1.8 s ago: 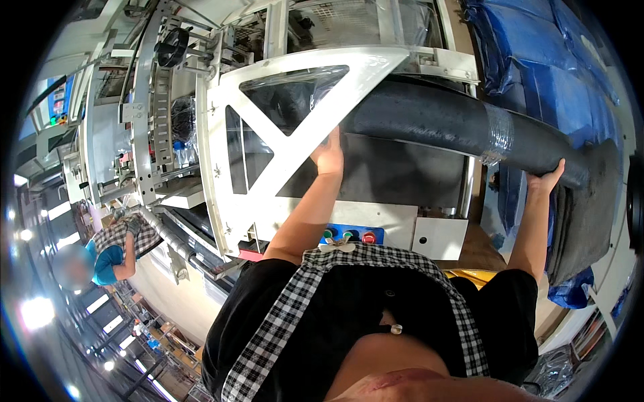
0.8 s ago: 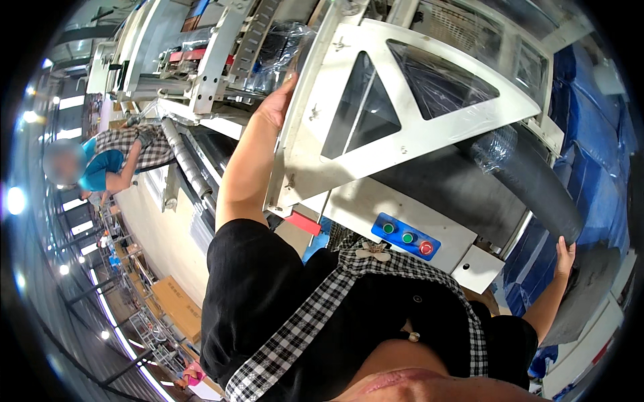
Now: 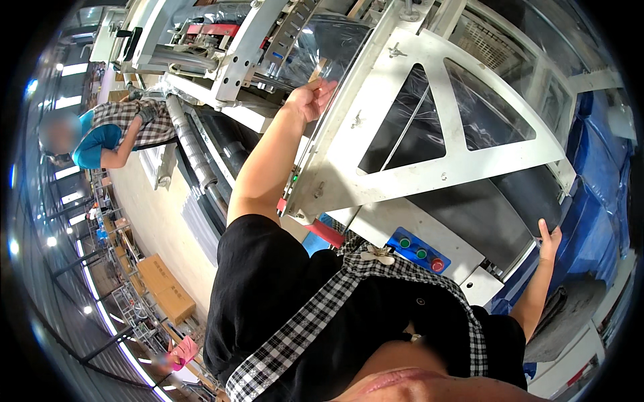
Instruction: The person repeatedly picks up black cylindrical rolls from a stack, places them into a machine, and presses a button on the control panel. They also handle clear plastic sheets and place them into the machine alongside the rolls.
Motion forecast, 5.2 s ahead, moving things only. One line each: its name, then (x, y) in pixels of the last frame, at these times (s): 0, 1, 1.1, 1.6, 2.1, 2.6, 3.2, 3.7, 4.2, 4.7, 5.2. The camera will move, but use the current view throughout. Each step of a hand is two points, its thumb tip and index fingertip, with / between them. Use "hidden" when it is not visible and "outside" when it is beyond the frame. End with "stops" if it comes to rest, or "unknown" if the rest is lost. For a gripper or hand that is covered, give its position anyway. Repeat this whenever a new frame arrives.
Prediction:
black taped roll: (463, 126) (392, 106) (325, 64) (325, 64) (325, 64) hidden hidden hidden hidden hidden hidden
black taped roll: (231, 151) (231, 151) (231, 151) (231, 151) (231, 151) (231, 151) (231, 151) (195, 170) (180, 184) (214, 183) (183, 201)
left hand: (319, 80)/(323, 83) (302, 80)/(310, 83) (300, 80)/(310, 84) (314, 75)/(329, 82) (315, 86)/(320, 94) (273, 163)/(282, 162) (248, 200)/(231, 209) (249, 190)/(226, 195) (225, 201)/(214, 204) (258, 209)/(254, 215) (220, 217)/(223, 222)
right hand: (542, 220)/(544, 216) (514, 177)/(510, 170) (507, 170)/(505, 167) (474, 173)/(473, 170) (450, 185)/(447, 182) (416, 260)/(412, 254) (296, 238)/(299, 229) (274, 226)/(278, 214) (250, 227)/(257, 218) (257, 230)/(261, 225) (260, 227)/(266, 223)

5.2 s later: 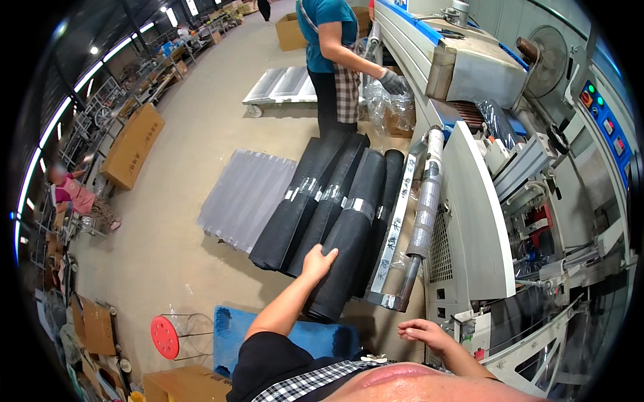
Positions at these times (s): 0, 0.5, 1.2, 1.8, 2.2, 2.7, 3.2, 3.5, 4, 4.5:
black taped roll: (359, 208) (341, 335) outside outside outside outside hidden hidden hidden outside
left hand: (336, 252)/(323, 253) (295, 371)/(279, 367) outside unknown
right hand: (408, 330)/(401, 326) (343, 307)/(304, 317) outside unknown

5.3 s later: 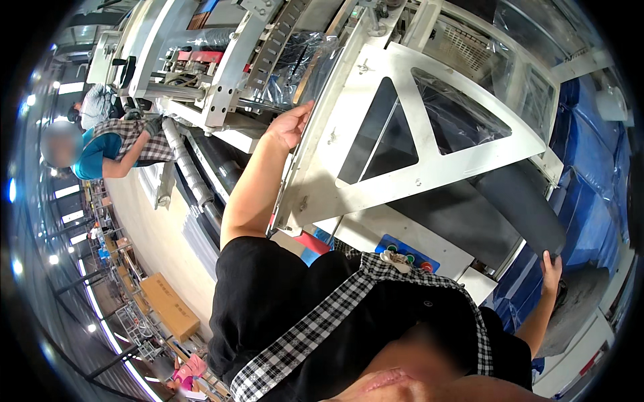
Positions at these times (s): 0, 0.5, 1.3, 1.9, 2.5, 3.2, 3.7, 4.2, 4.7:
black taped roll: (478, 146) (451, 128) (392, 120) (321, 74) (321, 74) hidden hidden hidden hidden
left hand: (311, 104)/(318, 105) (307, 102)/(313, 103) (289, 98)/(294, 100) (286, 91)/(303, 98) (285, 99)/(297, 105) (280, 149)/(287, 151) (229, 238)/(224, 243) (242, 220)/(228, 230) (237, 216)/(237, 220)
right hand: (548, 253)/(552, 246) (532, 222)/(535, 219) (486, 188)/(491, 174) (460, 175)/(457, 166) (468, 179)/(461, 172) (414, 228)/(415, 229) (259, 257)/(258, 245) (228, 198)/(225, 171) (230, 199)/(224, 173)

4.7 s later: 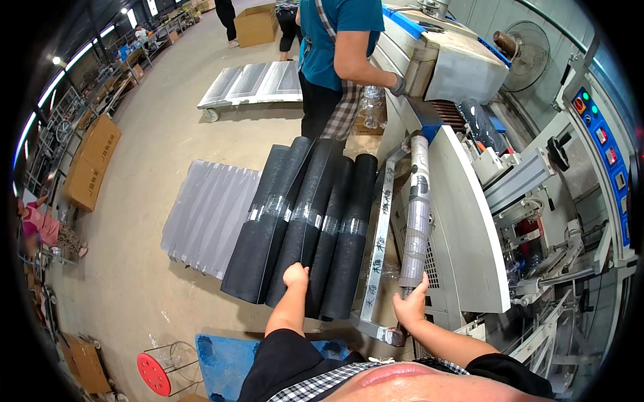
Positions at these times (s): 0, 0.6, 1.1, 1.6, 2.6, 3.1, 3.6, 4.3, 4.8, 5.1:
black taped roll: (307, 216) (336, 277) (356, 384) (531, 371) hidden hidden hidden outside (521, 393) (522, 378)
left hand: (308, 270)/(299, 270) (318, 301)/(317, 307) outside unknown
right hand: (398, 295)/(429, 273) (353, 298)/(313, 315) outside unknown

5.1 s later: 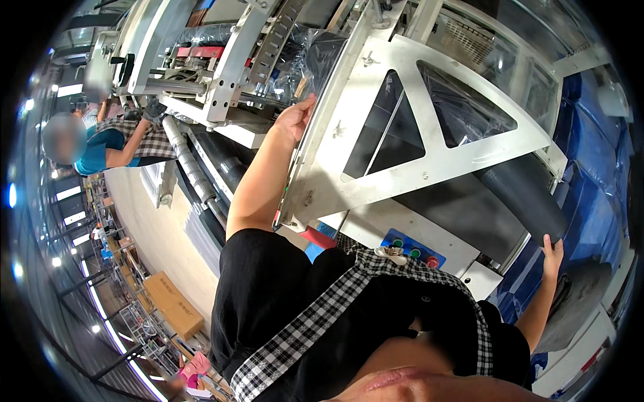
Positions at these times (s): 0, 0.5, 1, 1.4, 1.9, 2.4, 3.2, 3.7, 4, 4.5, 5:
black taped roll: (471, 139) (441, 120) (399, 114) (383, 112) (319, 71) (319, 71) hidden hidden hidden hidden hidden
left hand: (311, 95)/(319, 100) (291, 89)/(297, 91) (298, 87)/(303, 88) (281, 86)/(286, 87) (286, 91)/(294, 94) (300, 95)/(309, 103) (282, 153)/(286, 160) (238, 233)/(237, 233) (230, 226)/(223, 232) (227, 223)/(212, 233) (231, 224)/(226, 231)
right hand: (548, 236)/(552, 230) (530, 200)/(531, 201) (498, 175)/(502, 178) (469, 177)/(470, 167) (476, 161)/(473, 154) (466, 169)/(460, 165) (416, 247)/(414, 242) (276, 257)/(274, 245) (221, 204)/(218, 173) (234, 194)/(229, 169) (237, 191)/(234, 166)

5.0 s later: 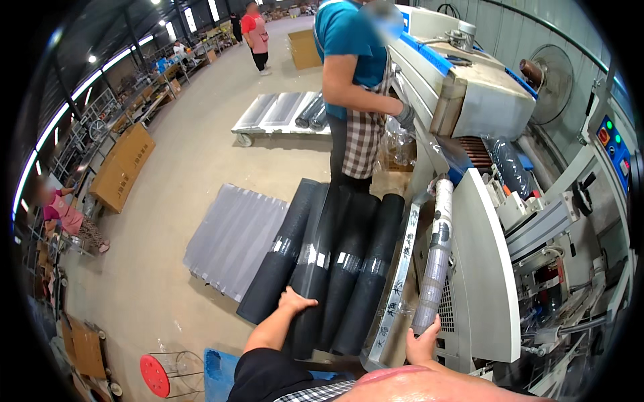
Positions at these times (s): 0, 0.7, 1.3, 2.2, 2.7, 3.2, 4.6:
black taped roll: (315, 257) (304, 351) (252, 396) outside outside hidden hidden
left hand: (314, 303)/(290, 291) (306, 389)/(325, 386) outside outside unknown
right hand: (410, 331)/(439, 316) outside/(345, 383) outside unknown

